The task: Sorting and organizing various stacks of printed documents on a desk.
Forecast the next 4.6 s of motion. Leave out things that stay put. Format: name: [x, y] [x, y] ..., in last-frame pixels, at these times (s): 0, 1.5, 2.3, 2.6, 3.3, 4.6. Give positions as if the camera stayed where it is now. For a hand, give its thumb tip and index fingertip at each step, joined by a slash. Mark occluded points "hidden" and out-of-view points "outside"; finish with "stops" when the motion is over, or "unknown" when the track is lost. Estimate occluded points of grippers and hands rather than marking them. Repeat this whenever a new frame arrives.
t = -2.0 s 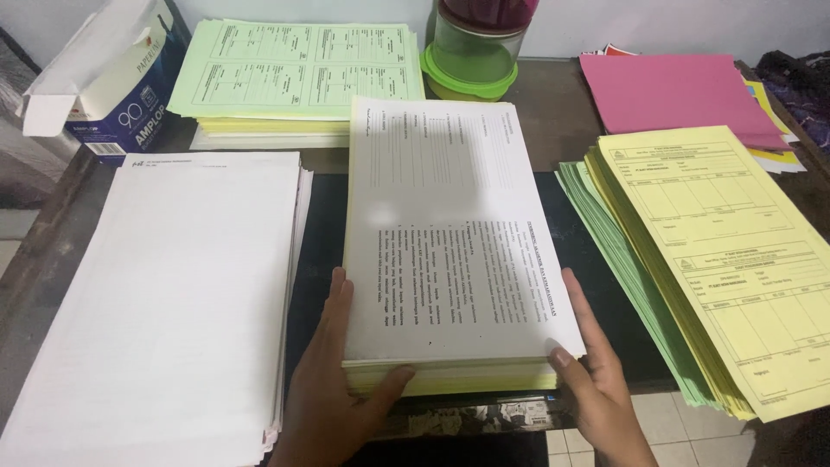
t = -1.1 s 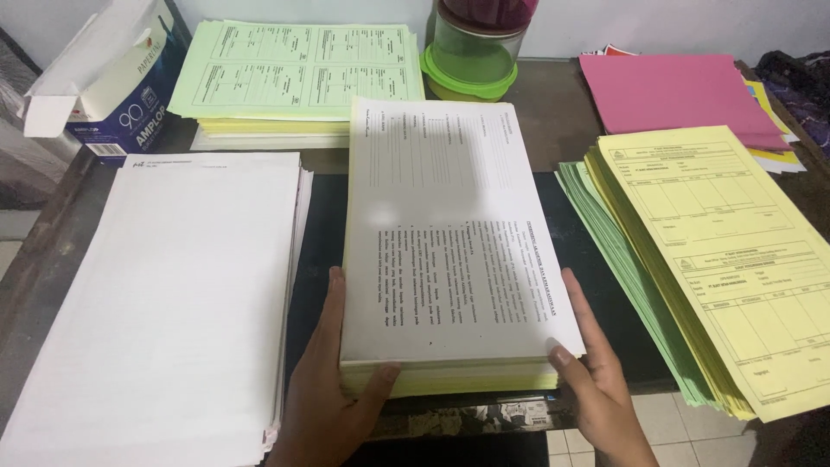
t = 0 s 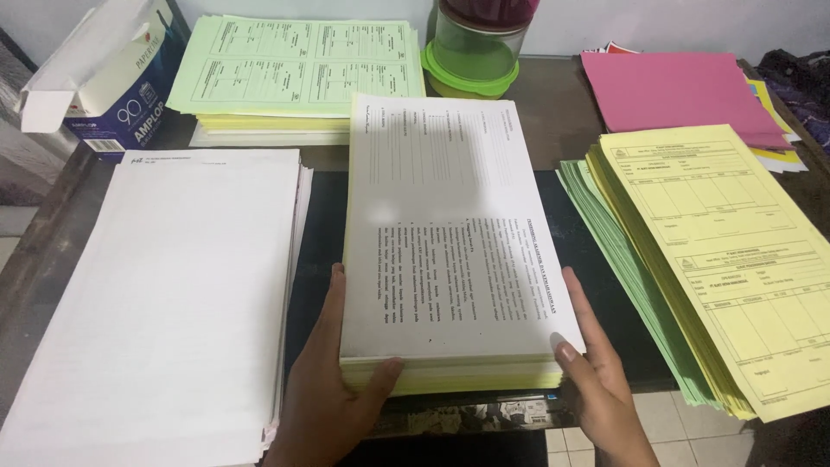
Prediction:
yellow sheet with two receipt forms: [735, 250] [735, 250] [735, 250] [748, 251] [751, 242] [734, 250]
left hand: [396, 356]/[333, 271] [398, 361]/[354, 284] [391, 362]/[336, 282] [387, 364]/[340, 280] stops
right hand: [557, 339]/[569, 271] [561, 341]/[568, 270] [816, 411]/outside [739, 420]/[760, 340] [774, 402]/[769, 360] outside/[829, 353]

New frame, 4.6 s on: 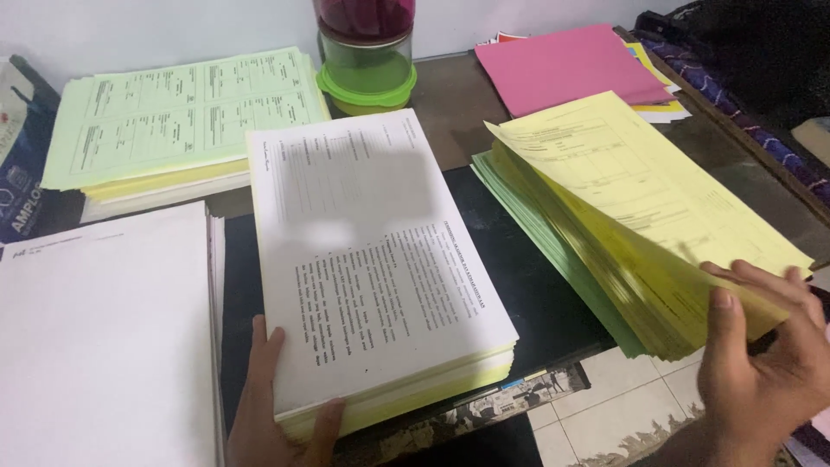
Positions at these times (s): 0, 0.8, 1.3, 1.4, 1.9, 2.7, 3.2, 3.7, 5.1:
yellow sheet with two receipt forms: [635, 208] [388, 229] [372, 230] stops
left hand: [341, 395]/[273, 329] [342, 404]/[282, 335] [349, 407]/[265, 333] [347, 406]/[265, 333] [343, 405]/[269, 336] [292, 409]/[268, 340] [295, 407]/[289, 343] [297, 405]/[290, 343] [296, 408]/[267, 340]
right hand: [722, 284]/[723, 286] [362, 379]/[323, 358] [296, 460]/[292, 356] outside/[288, 359] outside/[275, 361] [514, 316]/[510, 245] [479, 336]/[476, 254] [475, 338]/[473, 260] [476, 341]/[467, 264]

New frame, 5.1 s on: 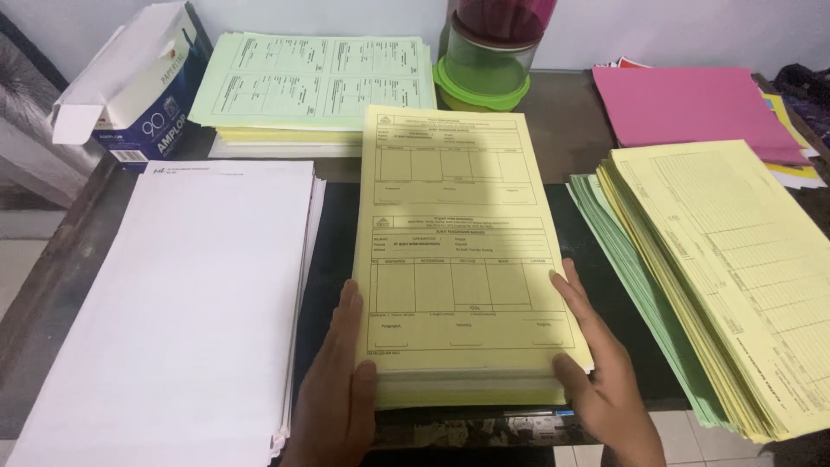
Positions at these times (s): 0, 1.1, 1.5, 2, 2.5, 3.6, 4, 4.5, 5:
mostly blank white sheet: [192, 302] [192, 302] [192, 302] [192, 302] [164, 303] [124, 335] [181, 250] [431, 215] [462, 226]
left hand: [368, 364]/[352, 295] [369, 363]/[363, 300] [381, 369]/[362, 304] [388, 378]/[357, 309] outside/[239, 433] [121, 435]/[132, 396] [99, 361]/[124, 310] [483, 324]/[505, 292] [548, 355]/[548, 303]
right hand: [553, 352]/[555, 276] [550, 348]/[549, 281] [549, 348]/[549, 281] [543, 359]/[553, 279] [543, 361]/[555, 277] [545, 365]/[564, 296] [548, 364]/[536, 321] [557, 365]/[563, 294] [594, 404]/[584, 273]

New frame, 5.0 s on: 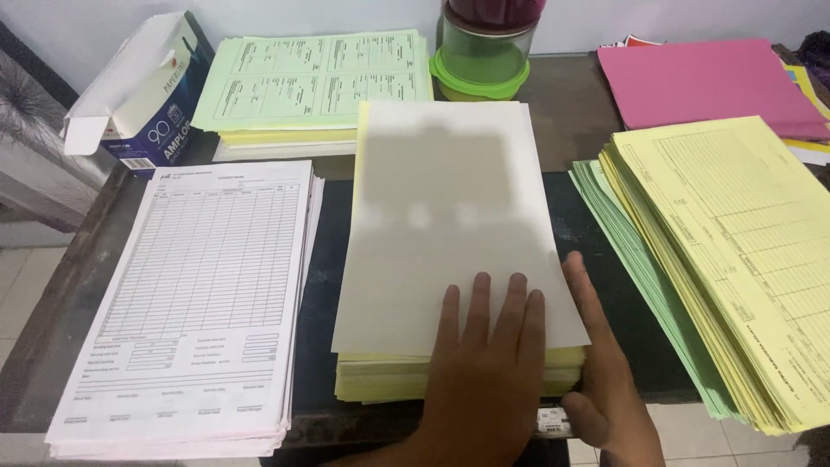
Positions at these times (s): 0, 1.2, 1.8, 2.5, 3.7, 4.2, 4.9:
yellow sheet with lined table: [742, 249] [742, 249] [742, 249] [742, 249] [798, 239] [797, 246] [675, 177]
left hand: [539, 347]/[537, 294] [357, 342]/[320, 277] [350, 333]/[346, 272] [344, 339]/[344, 281] unknown
right hand: [574, 396]/[575, 261] [554, 344]/[554, 271] [551, 341]/[535, 286] [623, 400]/[598, 351] [805, 408]/[820, 358] [808, 407]/[820, 354] [749, 363]/[719, 273]

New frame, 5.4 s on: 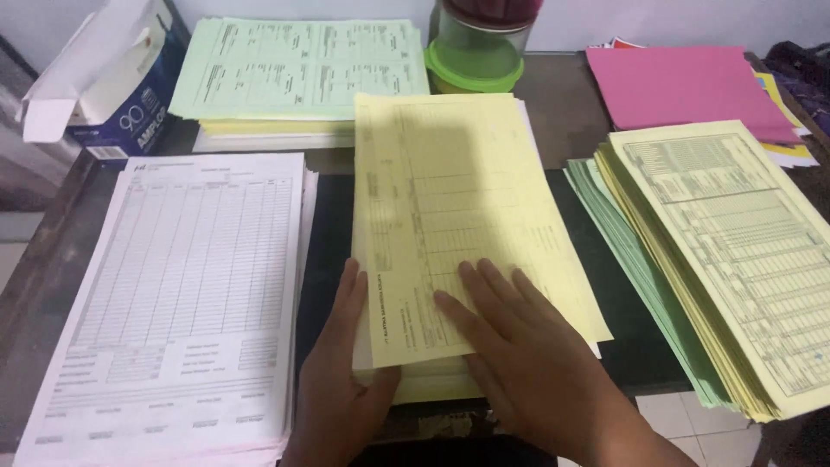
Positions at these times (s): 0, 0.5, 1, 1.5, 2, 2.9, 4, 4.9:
white sheet with printed table: [184, 296] [184, 296] [184, 296] [184, 296] [184, 296] [189, 303] [178, 284] [444, 224]
left hand: [391, 357]/[358, 275] [411, 365]/[352, 278] [367, 343]/[356, 275] [372, 344]/[352, 276] [382, 346]/[350, 275] [225, 449]/[153, 380] [81, 430]/[93, 367] [511, 347]/[518, 313]
right hand: [467, 356]/[439, 298] [490, 356]/[488, 253] [583, 326]/[572, 255] [563, 323]/[557, 257] [562, 322]/[550, 263] [572, 334]/[573, 259] [565, 345]/[536, 321] [552, 358]/[570, 272]

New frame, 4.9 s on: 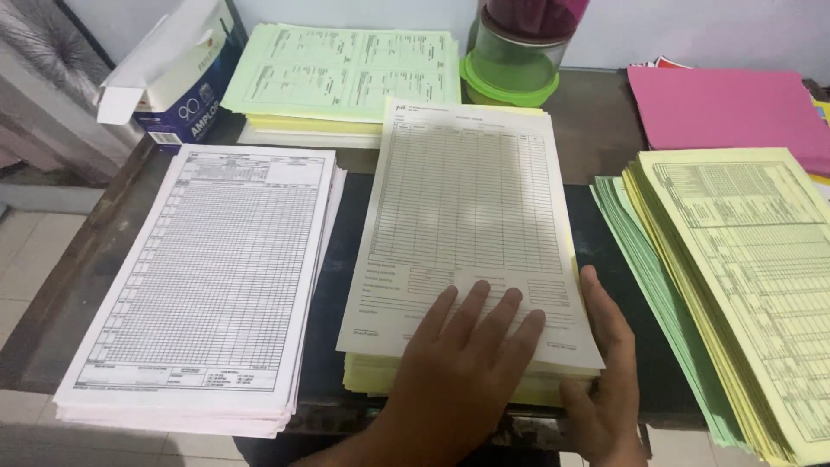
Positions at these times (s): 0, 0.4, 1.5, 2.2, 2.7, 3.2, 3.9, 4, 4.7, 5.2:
white sheet with printed table: [469, 223] [472, 222] [485, 221] [486, 221] [483, 218] [482, 218] [492, 230] [492, 230] [492, 230] [511, 260]
left hand: [525, 351]/[535, 317] [558, 395]/[551, 313] [443, 351]/[382, 247] [453, 362]/[384, 253] [453, 365]/[382, 253] [449, 354]/[387, 254] [413, 327]/[402, 194] [400, 227]/[382, 139] [528, 319]/[537, 239] [525, 458]/[579, 440]
right hand: [566, 365]/[594, 283] [572, 360]/[599, 279] [575, 349]/[581, 276] [546, 361]/[574, 285] [546, 356]/[570, 287] [546, 355]/[571, 288] [699, 269]/[679, 195] [681, 205]/[663, 148] [529, 104]/[527, 95] [495, 129]/[501, 144]

